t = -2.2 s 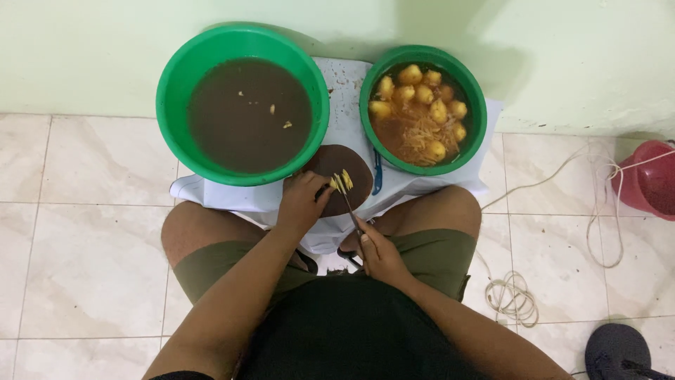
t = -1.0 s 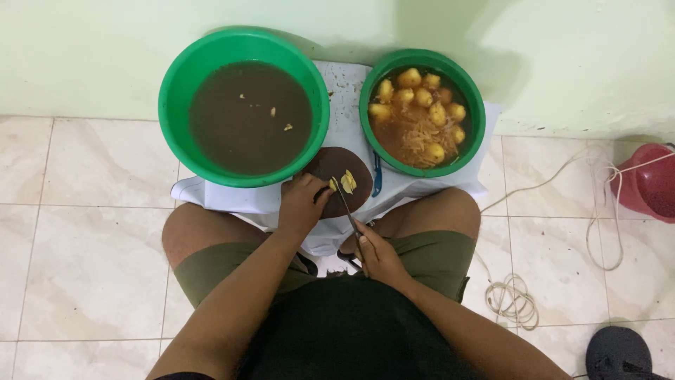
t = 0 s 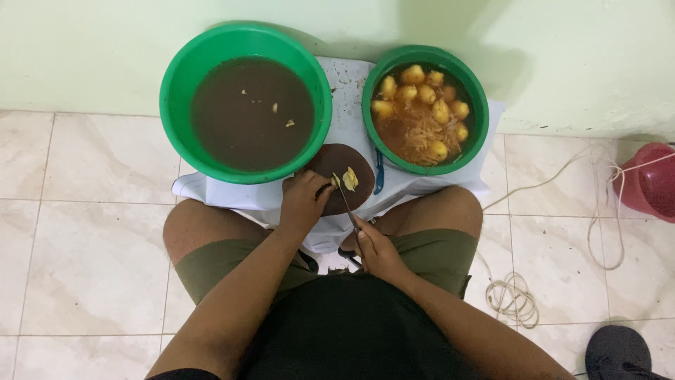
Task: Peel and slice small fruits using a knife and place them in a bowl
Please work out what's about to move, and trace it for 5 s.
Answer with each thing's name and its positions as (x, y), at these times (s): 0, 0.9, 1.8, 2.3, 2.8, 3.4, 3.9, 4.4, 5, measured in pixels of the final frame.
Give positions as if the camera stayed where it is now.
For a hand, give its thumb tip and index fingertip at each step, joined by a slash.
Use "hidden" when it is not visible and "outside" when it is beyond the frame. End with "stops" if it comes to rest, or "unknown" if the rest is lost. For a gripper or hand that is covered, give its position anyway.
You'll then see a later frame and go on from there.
right hand: (362, 233)/(349, 214) (361, 233)/(350, 214) (363, 238)/(350, 218) (370, 237)/(358, 224) (376, 240)/(362, 222) (370, 240)/(361, 213) (368, 234)/(353, 217) stops

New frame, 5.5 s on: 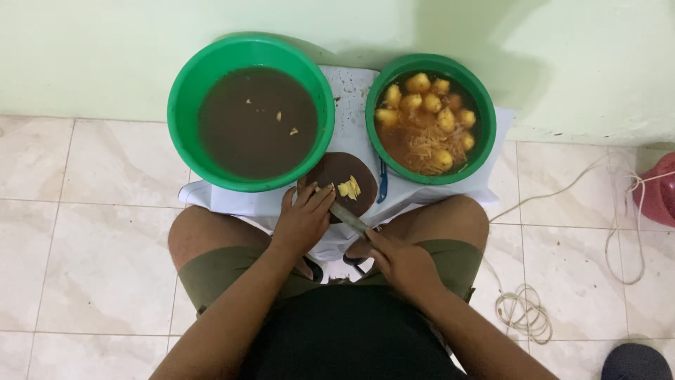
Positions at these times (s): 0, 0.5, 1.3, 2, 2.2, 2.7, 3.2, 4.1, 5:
kitchen knife: (350, 220) (390, 233) (359, 229) (366, 230) (369, 228) (373, 226) (374, 226) (374, 227) (357, 233)
left hand: (328, 209)/(334, 193) (339, 193)/(337, 186) (322, 215)/(314, 200) (326, 211)/(325, 210) (329, 207)/(327, 211) (321, 205)/(319, 198) (326, 203)/(328, 199) (321, 204)/(323, 199) (318, 204)/(320, 198)
right hand: (372, 253)/(364, 230) (401, 268)/(399, 241) (379, 254)/(366, 234) (386, 252)/(374, 237) (389, 253)/(378, 237) (391, 252)/(381, 235) (392, 250)/(382, 234) (391, 250)/(382, 236) (375, 256)/(364, 239)

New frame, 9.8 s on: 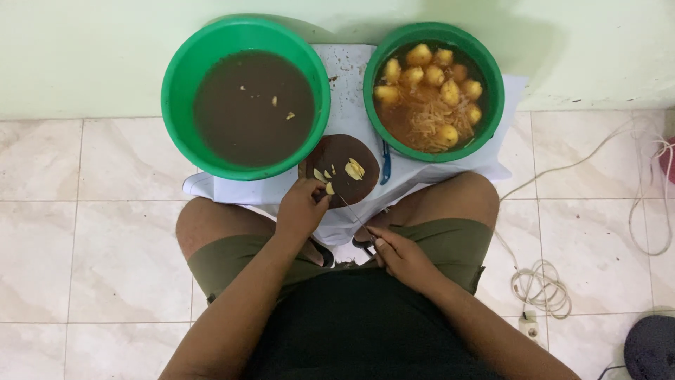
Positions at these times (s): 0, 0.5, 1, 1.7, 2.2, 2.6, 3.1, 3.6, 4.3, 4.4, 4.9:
kitchen knife: (360, 222) (356, 216) (350, 217) (362, 220) (397, 209) (396, 210) (350, 220) (356, 200) (352, 211) (351, 210) (344, 211)
peeled yellow fruit piece: (329, 188) (329, 189) (328, 188) (327, 190) (343, 172) (356, 157) (300, 188) (314, 180) (319, 179) (321, 176) (316, 181)
left hand: (328, 197)/(324, 189) (326, 193)/(323, 186) (325, 193)/(322, 188) (326, 199)/(321, 189) (352, 169)/(358, 156) (352, 161)/(351, 158) (300, 198)/(296, 194) (312, 184)/(307, 182) (320, 185)/(312, 173) (322, 182)/(315, 173) (315, 187)/(312, 184)
right hand: (381, 242)/(367, 228) (379, 239)/(363, 226) (369, 238)/(357, 228) (384, 242)/(371, 231) (416, 231)/(400, 217) (415, 232)/(399, 218) (374, 237)/(358, 224) (372, 217)/(363, 209) (371, 231)/(358, 226) (371, 230)/(357, 224) (364, 230)/(351, 222)

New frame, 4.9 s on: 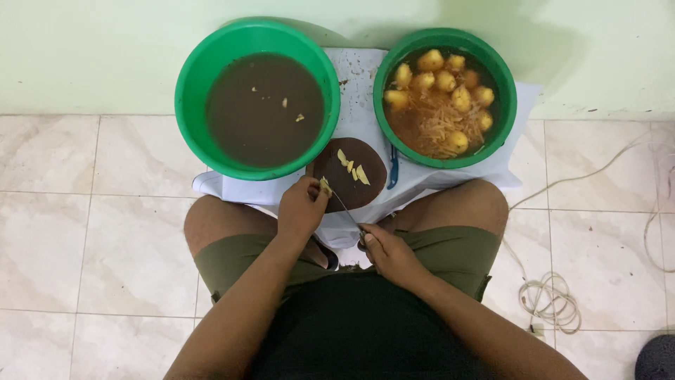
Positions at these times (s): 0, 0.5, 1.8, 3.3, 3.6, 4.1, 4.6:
kitchen knife: (350, 216) (345, 215) (346, 215) (371, 213) (390, 213) stops
peeled yellow fruit piece: (324, 186) (323, 189) (322, 184) (335, 174) stops
left hand: (322, 192)/(319, 188) (320, 196)/(316, 188) (321, 193)/(316, 187) (345, 192)/(351, 179) (348, 186)/(350, 178) (364, 181)/(364, 166) (331, 182)/(330, 179)
right hand: (370, 237)/(357, 228) (368, 236)/(354, 228) (365, 233)/(350, 231) (389, 227)/(371, 230) (408, 226)/(390, 223) (414, 231)/(395, 231) (407, 231)/(389, 223)

